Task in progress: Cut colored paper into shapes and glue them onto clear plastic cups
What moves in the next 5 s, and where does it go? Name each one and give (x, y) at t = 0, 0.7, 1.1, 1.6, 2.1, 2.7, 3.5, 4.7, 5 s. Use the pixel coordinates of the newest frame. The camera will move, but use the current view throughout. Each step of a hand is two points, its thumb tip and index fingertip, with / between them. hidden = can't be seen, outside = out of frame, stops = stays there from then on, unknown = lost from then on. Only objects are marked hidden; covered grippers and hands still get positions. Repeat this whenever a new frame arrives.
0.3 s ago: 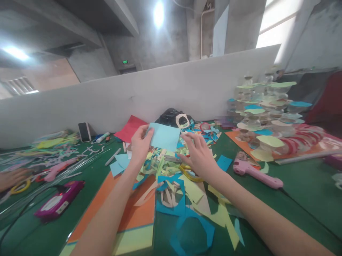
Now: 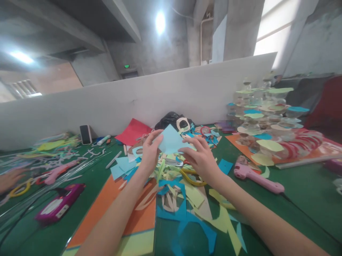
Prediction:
left hand: (163, 135)/(163, 132) (170, 142)/(168, 135) (168, 142)/(169, 135) (179, 144)/(174, 136) (185, 146)/(184, 140) (184, 148)/(184, 148) (184, 149)/(184, 153) (185, 148)/(184, 150) (184, 147)/(184, 150)
right hand: (183, 152)/(179, 153) (182, 149)/(184, 154) (182, 150)/(185, 151) (184, 146)/(186, 146) (186, 145)/(187, 150) (187, 146)/(186, 152) (186, 147)/(186, 153) stops

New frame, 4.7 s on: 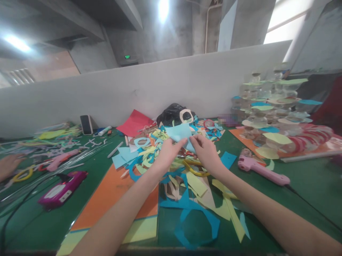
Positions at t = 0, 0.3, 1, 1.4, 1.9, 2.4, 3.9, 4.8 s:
yellow and red handled scissors: (193, 166) (193, 166) (193, 166) (193, 166) (193, 166) (193, 166) (190, 159) (195, 152)
light blue paper sheet: (180, 134) (180, 133) (182, 133) (182, 132) (182, 129) (190, 131) (166, 122) (153, 121)
left hand: (188, 138)/(188, 141) (188, 137)/(187, 140) (182, 134)/(179, 142) (179, 130)/(180, 140) (177, 128)/(179, 136) (185, 132)/(185, 144) (167, 124)/(163, 121) (160, 123)/(156, 126)
right hand: (190, 137)/(189, 144) (191, 136)/(192, 145) (192, 135)/(192, 143) (191, 135)/(192, 143) (180, 140)/(181, 143) (181, 138)/(182, 144) (190, 163)/(195, 158) (188, 149)/(195, 155)

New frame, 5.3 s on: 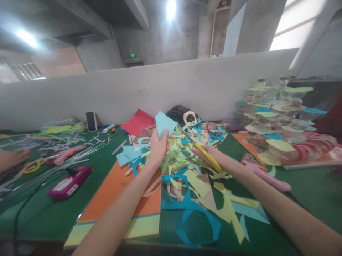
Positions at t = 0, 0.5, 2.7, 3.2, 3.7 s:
light blue paper sheet: (165, 124) (172, 126) (181, 131) (184, 134) hidden
left hand: (169, 129)/(167, 131) (175, 131)/(172, 136) (184, 135)/(176, 143) (189, 138)/(179, 145) unknown
right hand: (189, 150)/(197, 156) (187, 155)/(195, 160) (188, 151)/(193, 160) (188, 152)/(198, 162) (185, 148)/(195, 164)

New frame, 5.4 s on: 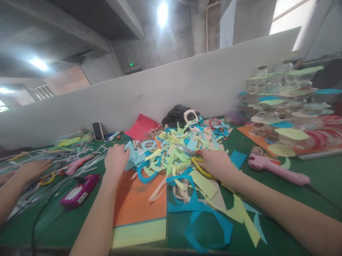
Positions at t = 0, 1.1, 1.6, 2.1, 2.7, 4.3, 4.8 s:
yellow and red handled scissors: (197, 158) (195, 159) (194, 160) (194, 159) (194, 159) (198, 154) (196, 151)
right hand: (194, 160)/(204, 158) (195, 161)/(202, 157) (195, 162)/(202, 158) (196, 161)/(202, 158) (196, 162)/(201, 157) (204, 160)/(207, 158) unknown

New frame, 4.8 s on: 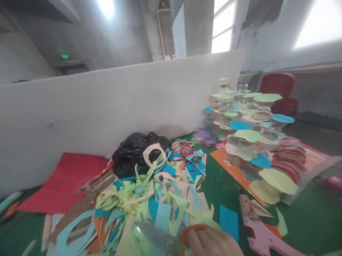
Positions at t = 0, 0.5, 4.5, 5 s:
yellow and red handled scissors: (176, 253) outside outside outside

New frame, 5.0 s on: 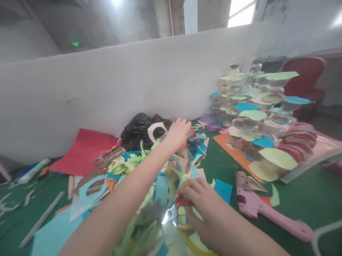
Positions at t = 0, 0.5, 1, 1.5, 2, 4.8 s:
yellow and red handled scissors: (176, 215) (181, 214) (185, 217) (183, 220) (184, 225) (184, 225)
clear plastic cup with red rim: (191, 132) (190, 130) (184, 131) (185, 132) (184, 178) (164, 232)
left hand: (189, 133)/(189, 130) (186, 126)/(188, 127) (183, 129)/(186, 129) (182, 128)/(186, 128) (182, 174)/(190, 166) (160, 247)/(161, 215)
right hand: (192, 210)/(178, 205) (184, 198)/(181, 202) (186, 194)/(183, 193) (189, 190)/(184, 192) (191, 182)/(188, 170) unknown

